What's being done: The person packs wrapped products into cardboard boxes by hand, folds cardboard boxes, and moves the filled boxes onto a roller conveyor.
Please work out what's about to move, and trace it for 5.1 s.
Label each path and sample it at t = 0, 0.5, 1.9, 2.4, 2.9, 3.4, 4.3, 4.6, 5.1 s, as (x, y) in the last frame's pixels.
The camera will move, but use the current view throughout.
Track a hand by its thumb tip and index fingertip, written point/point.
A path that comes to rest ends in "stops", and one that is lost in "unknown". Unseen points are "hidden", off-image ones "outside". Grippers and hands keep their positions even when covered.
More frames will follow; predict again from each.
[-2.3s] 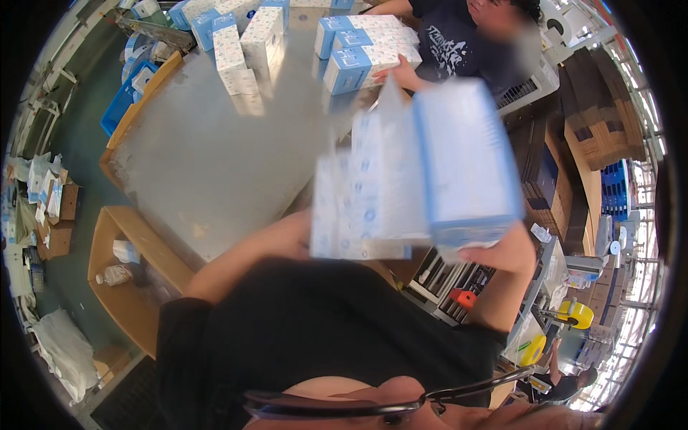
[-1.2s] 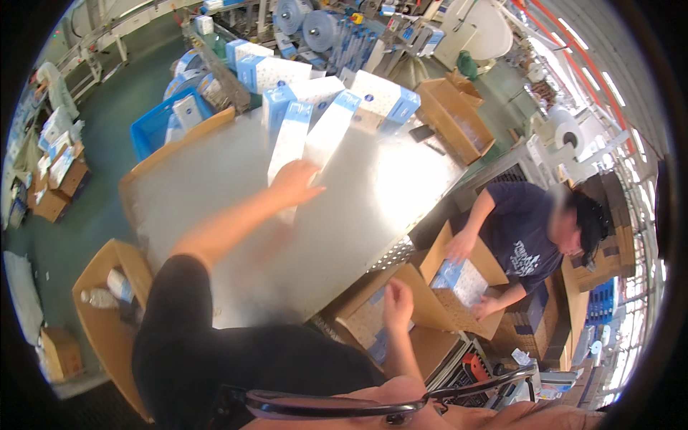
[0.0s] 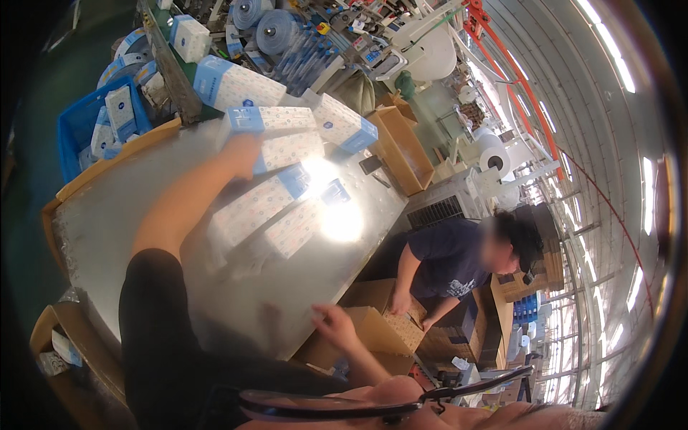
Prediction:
bunch of blue and white tissue packs: (277, 199) (269, 261) (358, 367) (353, 367) (353, 367) (353, 367) (353, 367) (353, 367) hidden
brown and navy cardboard box: (355, 344) (355, 344) (355, 344) (355, 344) (355, 344) (355, 344) (355, 344) (355, 344) (346, 356)
left hand: (252, 176)/(259, 138) (243, 283)/(222, 231) (240, 386)/(236, 378) (105, 374)/(100, 370) (129, 400)/(120, 393) (187, 354)/(189, 349) (98, 402)/(97, 404) (129, 352)/(115, 340) (308, 377)/(322, 360)
right hand: (313, 318)/(316, 304) (285, 298)/(291, 282) (353, 371)/(367, 346) (348, 372)/(358, 354) (335, 395)/(335, 392) (351, 394)/(357, 384) (352, 363)/(350, 357) (361, 365)/(361, 355) (345, 377)/(345, 362)

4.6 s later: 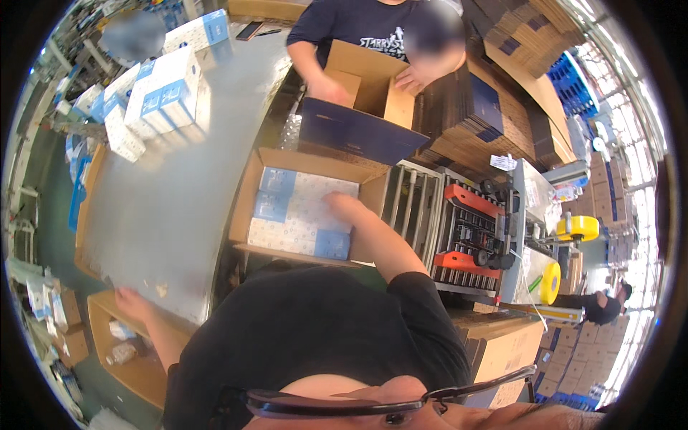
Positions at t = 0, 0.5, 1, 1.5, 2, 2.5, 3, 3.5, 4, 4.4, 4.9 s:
brown and navy cardboard box: (308, 211) (312, 204) (305, 211) (404, 215) (471, 214) (495, 228) hidden hidden hidden hidden hidden
brown and navy cardboard box: hidden (494, 374) (494, 374) (494, 374) (494, 374) (496, 374) (491, 382) (458, 308) (350, 235) (352, 228) (370, 226)
left hand: (127, 293)/(122, 293) (265, 244)/(281, 220) (255, 222)/(242, 197) (357, 246)/(350, 208) (437, 235)/(436, 199) (370, 251)/(368, 242) (379, 249)/(389, 234) (357, 209)/(359, 204) (238, 171)/(225, 154) (233, 165)/(222, 160) (339, 276)/(344, 256)
right hand: (330, 206)/(326, 195) (317, 228)/(315, 210) (310, 240)/(321, 212) (389, 229)/(400, 207) (453, 220)/(466, 211) (467, 343)/(494, 348) (470, 382)/(478, 381) (429, 375)/(435, 387) (379, 240)/(393, 219) (372, 257)/(382, 256) (382, 253)/(382, 246)

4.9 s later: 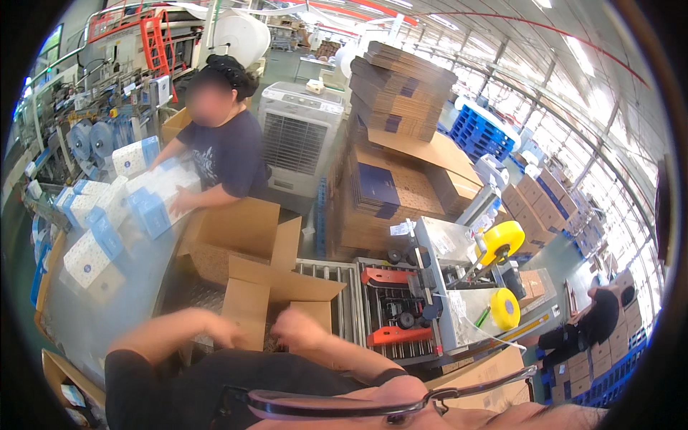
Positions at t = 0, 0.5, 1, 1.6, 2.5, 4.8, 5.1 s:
brown and navy cardboard box: (274, 312) (250, 310) (272, 293) (223, 298) hidden (232, 288) (232, 288)
bunch of blue and white tissue packs: hidden hidden (102, 231) (102, 231) (119, 241) (126, 218) (231, 302)
left hand: (242, 350)/(250, 336) (226, 317)/(224, 295) (192, 272)/(212, 277) (181, 288)/(178, 286) (132, 219)/(133, 208) (125, 300)/(128, 279) (134, 305)/(131, 297)
right hand: (290, 335)/(288, 328) (310, 323)/(313, 309) (338, 314)/(336, 309) (238, 338)/(236, 330) (149, 301)/(144, 292) (163, 245)/(157, 219) (236, 294)/(241, 277)

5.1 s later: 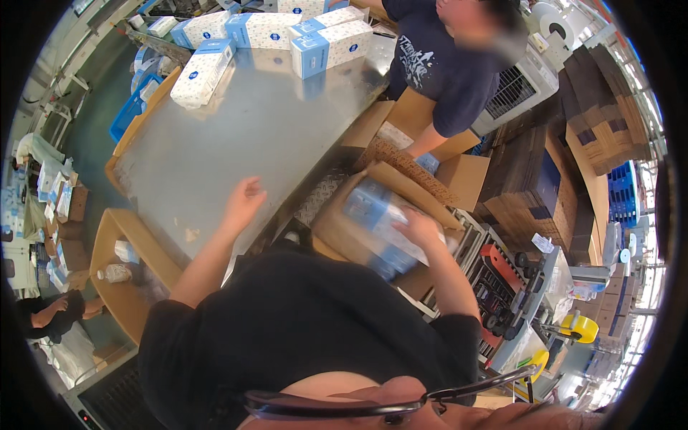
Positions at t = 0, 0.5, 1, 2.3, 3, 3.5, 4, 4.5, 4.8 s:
bunch of blue and white tissue packs: (382, 226) (359, 214) stops
bunch of blue and white tissue packs: hidden hidden (230, 50) (256, 65) (271, 85) (251, 93) (240, 157) (251, 144) (333, 92)
left hand: (267, 196)/(265, 183) (222, 242)/(217, 236) (201, 160)/(190, 155) (264, 69)/(258, 47) (235, 66)/(235, 71) (250, 112)/(236, 80) (213, 153)/(220, 156) (216, 154)/(225, 140) (286, 182)/(293, 152)
right hand: (394, 224)/(404, 205) (359, 215)/(371, 201) (347, 168)/(360, 162) (286, 111)/(306, 89) (284, 99)/(300, 80) (260, 135)/(268, 113) (276, 157)/(290, 151) (297, 162)/(298, 144) (397, 184)/(397, 141)

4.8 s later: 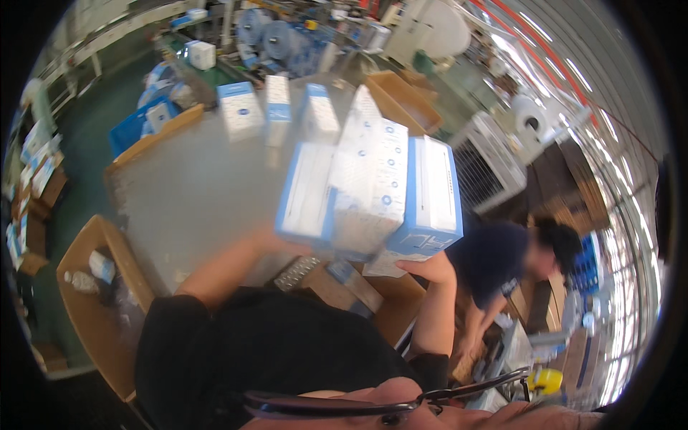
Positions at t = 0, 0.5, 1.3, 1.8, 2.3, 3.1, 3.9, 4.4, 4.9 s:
brown and navy cardboard box: (360, 296) (360, 296) (360, 296) (360, 296) (360, 296) (354, 301) (353, 298) (434, 332) (468, 354)
bunch of blue and white tissue packs: (368, 188) (357, 288) hidden hidden (358, 300) (358, 300) hidden hidden hidden
small clear plastic bag: hidden hidden hidden (129, 296) (297, 279) hidden hidden hidden hidden
left hand: (306, 252)/(314, 227) (267, 297)/(263, 283) (189, 316)/(187, 315) (134, 291)/(134, 292) (288, 266)/(286, 266) (308, 294)/(308, 259) (306, 296)/(309, 271) (383, 346)/(394, 316) (428, 359)/(443, 334)
right hand: (399, 266)/(402, 233) (359, 323)/(362, 290) (311, 282)/(321, 265) (331, 299)/(339, 292) (301, 278)/(303, 278) (388, 297)/(401, 291) (345, 323)/(362, 308) (409, 338)/(424, 326) (447, 354)/(458, 352)

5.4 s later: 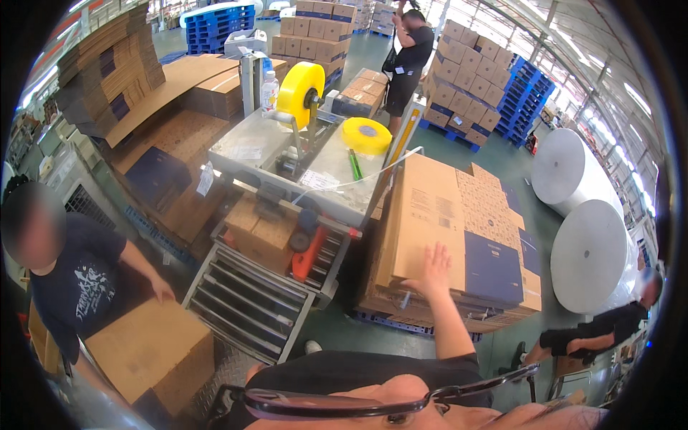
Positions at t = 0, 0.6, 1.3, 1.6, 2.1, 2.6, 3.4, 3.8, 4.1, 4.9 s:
brown and navy cardboard box: (457, 226) (479, 311) (264, 399) (235, 411) (232, 396) (252, 377) (239, 392) (223, 415) (225, 405) (217, 421)
left hand: (267, 364)/(260, 358) (253, 392)/(236, 374) outside/(193, 420) outside outside outside (224, 428)/(201, 419) outside outside/(178, 420) outside
right hand: (405, 282)/(426, 247) (477, 363)/(477, 360) outside (238, 375)/(213, 362) (240, 408)/(242, 401) (282, 399)/(276, 393) (244, 345)/(236, 330) (264, 341)/(260, 327) (278, 352)/(280, 343) (276, 422)/(267, 423)

